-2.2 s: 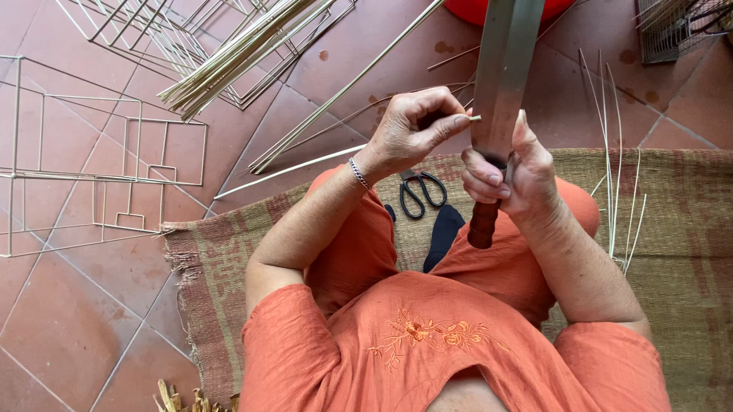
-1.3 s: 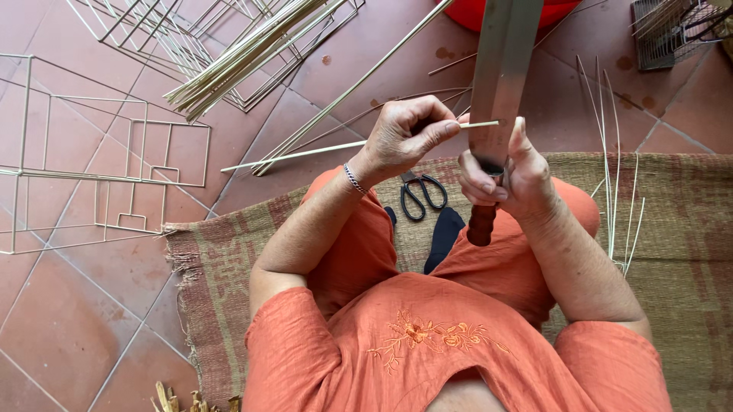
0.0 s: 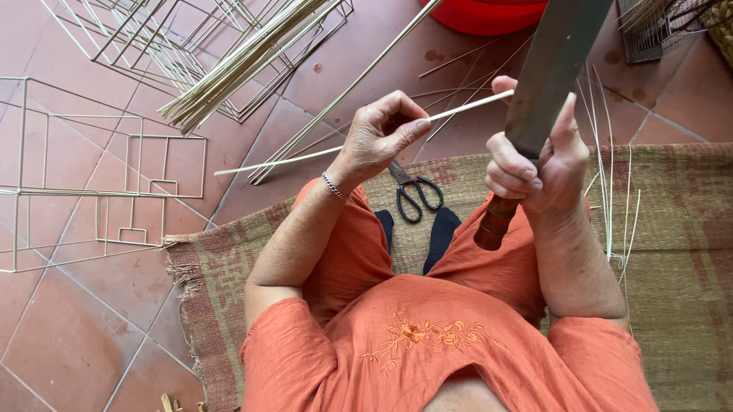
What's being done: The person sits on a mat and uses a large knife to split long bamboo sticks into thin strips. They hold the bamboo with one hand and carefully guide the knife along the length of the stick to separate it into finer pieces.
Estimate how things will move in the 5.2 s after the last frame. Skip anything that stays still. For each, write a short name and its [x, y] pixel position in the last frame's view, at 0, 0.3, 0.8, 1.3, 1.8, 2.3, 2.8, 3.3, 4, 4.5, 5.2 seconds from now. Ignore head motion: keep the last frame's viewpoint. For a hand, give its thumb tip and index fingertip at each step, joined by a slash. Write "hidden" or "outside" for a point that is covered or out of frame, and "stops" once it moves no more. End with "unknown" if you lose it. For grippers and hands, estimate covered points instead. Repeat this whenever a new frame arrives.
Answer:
large knife with wooden handle: [541, 97] [539, 97] [539, 98] [504, 86] [481, 93] [464, 81] [496, 77] [486, 90] [470, 104] [441, 249] [449, 382]
long thin bamboo strip: [366, 141] [372, 142] [374, 142] [381, 143] [364, 157] [344, 147] [368, 129] [379, 139] [371, 154] [355, 210] [356, 251]
left hand: [425, 128]/[423, 123] [426, 129]/[424, 124] [427, 130]/[425, 125] [447, 123]/[442, 106] [485, 101]/[506, 73] [435, 86]/[429, 82] [496, 48]/[499, 45] [444, 111]/[443, 111] [444, 125]/[437, 130] [399, 236]/[412, 241] [410, 339]/[410, 327]
right hand: [578, 96]/[498, 85] [575, 95]/[497, 86] [571, 97]/[500, 89] [541, 98]/[473, 100] [518, 89]/[490, 152] [496, 70]/[464, 98] [521, 60]/[475, 93] [517, 93]/[456, 100] [501, 109]/[446, 123] [492, 240]/[444, 245] [517, 352]/[437, 360]

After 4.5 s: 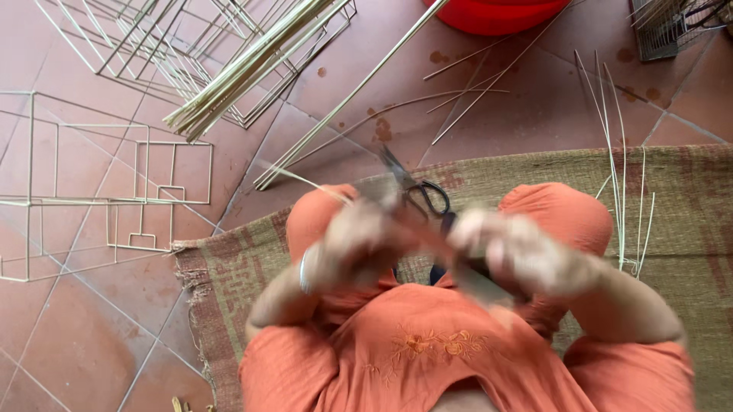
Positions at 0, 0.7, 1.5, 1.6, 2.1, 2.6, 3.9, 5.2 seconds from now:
large knife with wooden handle: [447, 254] [451, 390] [560, 147] [559, 115] [556, 56] [569, 81] [500, 58] [419, 99]
long thin bamboo strip: [361, 212] [361, 254] [399, 228] [401, 215] [390, 156] [403, 121] [414, 100] [454, 75]
left hand: [405, 240]/[418, 245] [413, 345]/[413, 333] [399, 226]/[379, 216] [399, 218]/[383, 208] [383, 159]/[382, 154] [394, 127]/[397, 122] [393, 105]/[396, 102] [407, 101]/[401, 107]
right hand: [500, 246]/[450, 250] [521, 363]/[440, 367] [613, 168]/[513, 178] [612, 126]/[524, 151] [605, 34]/[548, 62] [609, 74]/[529, 65] [524, 40]/[484, 59] [441, 92]/[419, 116]

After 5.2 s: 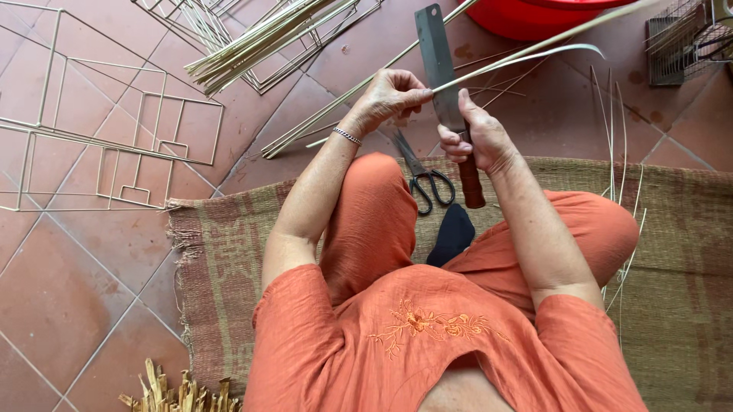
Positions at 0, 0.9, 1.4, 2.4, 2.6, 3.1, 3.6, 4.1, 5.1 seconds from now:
large knife with wooden handle: [444, 92] [448, 77] [449, 69] [525, 48] [534, 46] [559, 38] [605, 103] [638, 83] [607, 69]
long thin bamboo strip: [481, 71] [461, 77] [438, 72] [451, 83] [440, 95] [404, 126] [388, 112] [396, 133] [401, 129]
left hand: [431, 92]/[423, 98] [480, 152]/[491, 132] [430, 75]/[413, 79] [438, 88]/[433, 91] [426, 103]/[422, 105] [380, 140]/[375, 139] [358, 131]/[357, 126] [389, 137]/[391, 133] [379, 133]/[378, 134]
right hand: [467, 86]/[442, 108] [466, 83]/[464, 83] [452, 95]/[473, 56] [518, 65]/[546, 59] [534, 60]/[560, 55] [557, 56]/[585, 51] [650, 56]/[641, 63] [678, 72]/[648, 76] [644, 57]/[596, 60]

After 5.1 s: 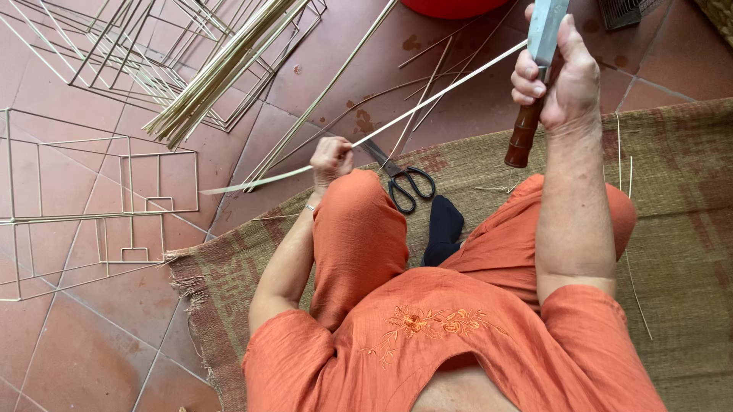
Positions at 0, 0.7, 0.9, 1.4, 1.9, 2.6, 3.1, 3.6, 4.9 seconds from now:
large knife with wooden handle: [544, 40] [470, 75] [438, 79] [442, 92] [432, 104] [425, 111] [422, 107] [429, 106] [425, 101]
long thin bamboo strip: [369, 136] [320, 147] [308, 148] [306, 144] [306, 144] [302, 148] [304, 152] [307, 150] [317, 164]
left hand: [348, 144]/[348, 146] [392, 106]/[393, 105] [396, 111]/[397, 101] [405, 121]/[405, 113] [402, 127]/[403, 124] [402, 133]/[402, 133] [408, 129]/[406, 125] [405, 133]/[391, 138] [404, 128]/[397, 133]
right hand: [575, 22]/[532, 34] [498, 76]/[438, 61] [467, 102]/[423, 95] [469, 104]/[415, 106] [464, 118]/[409, 119] [457, 128]/[407, 131] [451, 125]/[416, 129] [458, 115]/[406, 129] [454, 115]/[405, 128]

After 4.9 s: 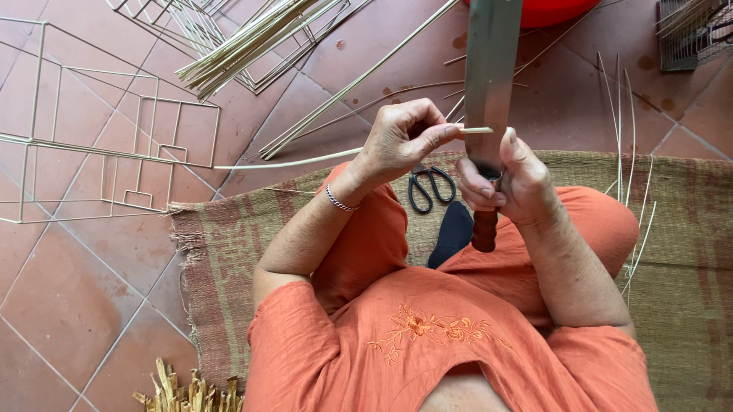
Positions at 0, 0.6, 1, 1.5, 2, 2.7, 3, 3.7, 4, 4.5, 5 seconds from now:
large knife with wooden handle: [488, 109] [490, 108] [437, 267] [421, 382] [518, 192] [521, 84] [550, 62] [469, 90] [478, 74] [510, 57] [434, 77]
long thin bamboo strip: [355, 151] [367, 149] [373, 244] [371, 264] [432, 318] [421, 196] [414, 170] [421, 138] [411, 126] [409, 111] [421, 102]
left hand: [454, 131]/[444, 134] [451, 144]/[451, 140] [428, 284]/[430, 285] [445, 328]/[445, 321] [434, 324]/[433, 303] [418, 203]/[419, 195] [408, 170]/[408, 166] [397, 134]/[401, 131] [405, 131]/[408, 127] [398, 114]/[404, 114] [408, 106]/[409, 104]
right hand: [516, 129]/[459, 132] [521, 121]/[463, 143] [507, 275]/[463, 327] [515, 345]/[497, 395] [570, 236]/[488, 289] [553, 69]/[504, 100] [592, 46]/[531, 69] [507, 95]/[446, 117] [505, 60]/[460, 79] [539, 40]/[496, 58] [461, 81]/[422, 99]

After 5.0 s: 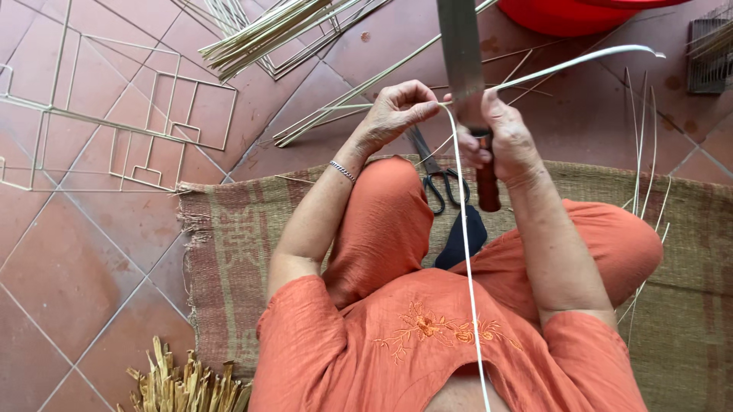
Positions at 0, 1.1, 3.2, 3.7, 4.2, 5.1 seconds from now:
large knife with wooden handle: [467, 80] [489, 65] [427, 134] [554, 88] [576, 91] [631, 120]
long thin bamboo strip: [450, 104] [482, 80] [423, 71] [365, 78] [487, 96] [482, 132]
right hand: [496, 87]/[452, 101] [513, 77]/[467, 85] [436, 138]/[436, 146] [586, 80]/[540, 82] [613, 77]/[565, 73] [669, 108]/[618, 101]

